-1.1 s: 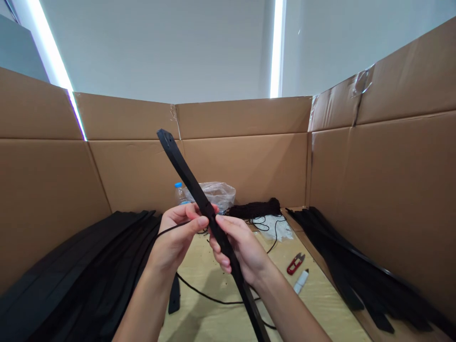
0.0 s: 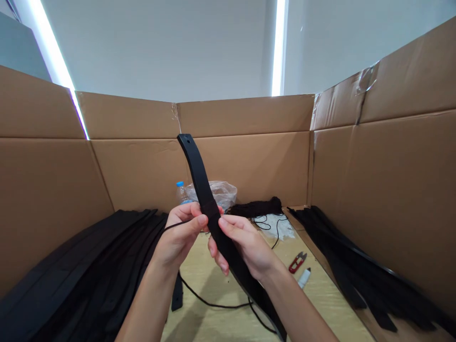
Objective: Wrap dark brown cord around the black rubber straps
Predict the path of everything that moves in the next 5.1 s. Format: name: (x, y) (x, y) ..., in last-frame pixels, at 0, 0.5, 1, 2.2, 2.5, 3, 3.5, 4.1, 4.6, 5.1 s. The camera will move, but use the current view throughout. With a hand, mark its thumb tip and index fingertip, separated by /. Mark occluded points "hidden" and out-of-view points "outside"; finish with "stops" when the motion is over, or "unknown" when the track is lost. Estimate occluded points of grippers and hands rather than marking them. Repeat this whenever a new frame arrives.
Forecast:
black rubber strap: (217, 233) (221, 211) (232, 232) (235, 232) (238, 233) (246, 231) (239, 227) (232, 232) (225, 239) (233, 234)
dark brown cord: (178, 223) (179, 222) (179, 222) (181, 219) (181, 220) (178, 219) (169, 217) (178, 219) (182, 222) (173, 221)
left hand: (214, 217)/(202, 226) (214, 210)/(204, 217) (214, 211)/(205, 217) (213, 212)/(206, 217) (213, 215)/(210, 211) (207, 211)/(201, 193) (198, 211)/(182, 208) (211, 208)/(198, 209) (218, 215)/(211, 210) (209, 209)/(197, 207)
right hand: (217, 218)/(209, 234) (224, 213)/(213, 211) (230, 203)/(221, 228) (226, 207)/(219, 221) (233, 204)/(223, 218) (239, 202)/(226, 211) (233, 204)/(224, 216) (231, 215)/(217, 230) (222, 221)/(222, 251) (217, 225)/(221, 235)

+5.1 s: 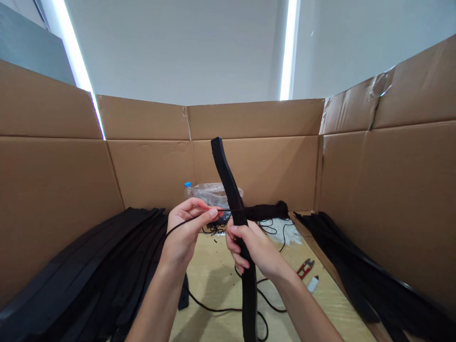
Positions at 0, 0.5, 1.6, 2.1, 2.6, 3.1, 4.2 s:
black rubber strap: (244, 237) (239, 238) (231, 243) (224, 247) (249, 227) (251, 235) (227, 239)
dark brown cord: (187, 221) (195, 223) (195, 220) (196, 218) (187, 214) (189, 215) (203, 223)
left hand: (221, 211)/(209, 209) (230, 217)/(218, 214) (229, 215)/(221, 203) (224, 213)/(218, 208) (216, 204)/(210, 202) (217, 206)/(211, 203) (231, 217)/(224, 216)
right hand: (228, 228)/(232, 238) (226, 233)/(233, 248) (220, 220)/(220, 250) (220, 224)/(219, 256) (227, 223)/(235, 214) (241, 207)/(234, 215) (209, 258)/(230, 271)

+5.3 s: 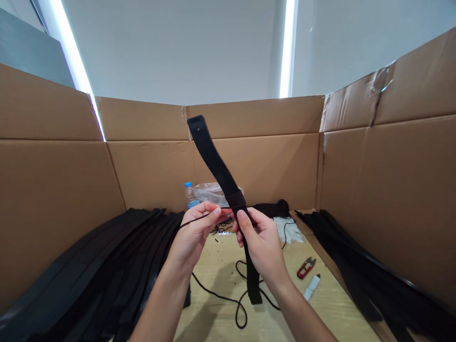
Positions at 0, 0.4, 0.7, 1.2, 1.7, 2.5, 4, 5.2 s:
black rubber strap: (241, 213) (242, 211) (234, 228) (235, 234) (224, 221) (225, 229) (230, 237) (239, 226)
dark brown cord: (197, 219) (198, 219) (197, 219) (202, 221) (182, 226) (192, 221) (185, 224) (190, 220)
left hand: (226, 211)/(221, 212) (227, 212)/(222, 214) (226, 211)/(220, 210) (231, 213)/(231, 213) (218, 207)/(211, 207) (221, 216)/(214, 220) (222, 215)/(211, 223) (224, 213)/(219, 214)
right hand: (237, 209)/(233, 226) (237, 208)/(233, 225) (228, 214)/(224, 235) (230, 215)/(228, 241) (218, 222)/(222, 227) (226, 220)/(225, 238) (222, 223)/(215, 235) (236, 210)/(226, 227)

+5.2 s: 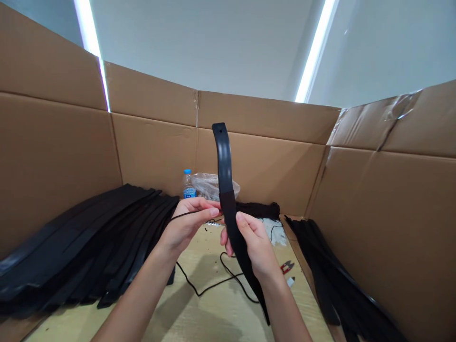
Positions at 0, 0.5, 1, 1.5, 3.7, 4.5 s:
black rubber strap: (234, 227) (226, 232) (230, 230) (230, 231) (226, 234) (210, 207)
dark brown cord: (190, 213) (185, 218) (185, 215) (187, 214) (199, 213) (157, 205)
left hand: (222, 212)/(217, 212) (223, 211)/(213, 214) (222, 212)/(216, 211) (223, 212)/(215, 215) (225, 212)/(216, 215) (191, 190)/(186, 193)
right hand: (234, 212)/(221, 225) (219, 216)/(211, 221) (228, 213)/(219, 230) (229, 212)/(218, 226) unknown

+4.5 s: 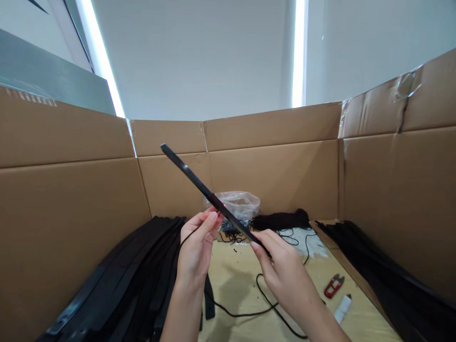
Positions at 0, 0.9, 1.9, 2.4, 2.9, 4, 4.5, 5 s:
black rubber strap: (239, 226) (237, 246) (250, 230) (248, 244) (240, 234) (243, 233) (252, 240) (247, 237)
dark brown cord: (193, 232) (184, 236) (197, 234) (199, 234) (199, 242) (204, 243) (208, 238) (208, 247)
left hand: (219, 212)/(214, 216) (210, 215)/(207, 216) (225, 218)/(217, 222) (223, 220)/(219, 219) (230, 223)/(218, 231) (238, 224)/(226, 233) (240, 226)/(231, 234) (244, 229)/(231, 237)
right hand: (256, 242)/(245, 240) (248, 255)/(243, 278) (256, 232)/(251, 254) (254, 237)/(243, 257) (240, 245)/(237, 242) (245, 239)/(239, 243) (258, 233)/(247, 251) (239, 242)/(236, 243)

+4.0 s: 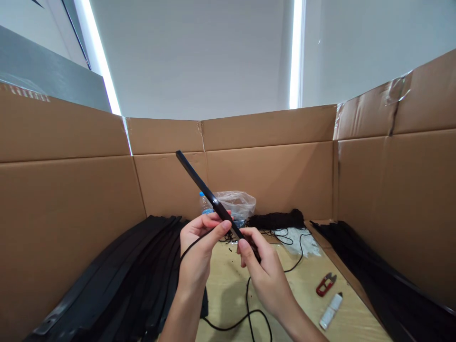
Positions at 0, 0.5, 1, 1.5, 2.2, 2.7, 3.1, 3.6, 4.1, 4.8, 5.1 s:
black rubber strap: (237, 231) (245, 238) (240, 235) (242, 242) (244, 230) (249, 238) (241, 242) (247, 240) (246, 247) (248, 236) (244, 239)
dark brown cord: (197, 240) (201, 236) (201, 244) (202, 239) (202, 242) (207, 238) (203, 243) (201, 239) (212, 238) (205, 242) (209, 240)
left hand: (231, 222)/(220, 231) (233, 224)/(225, 232) (237, 227)/(224, 235) (236, 228)/(225, 236) (238, 226)/(231, 233) (239, 228)/(234, 234) (242, 232)/(230, 241) (237, 228)/(231, 231) (244, 232)/(238, 239) (241, 230)/(231, 234) (243, 233)/(235, 239)
right hand: (238, 237)/(233, 241) (250, 231)/(240, 248) (232, 240)/(229, 241) (246, 239)/(229, 262) (246, 238)/(237, 235) (255, 229)/(235, 251) (240, 237)/(225, 250) (247, 232)/(235, 252) (249, 242)/(246, 279) (247, 230)/(245, 245) (247, 234)/(242, 253)

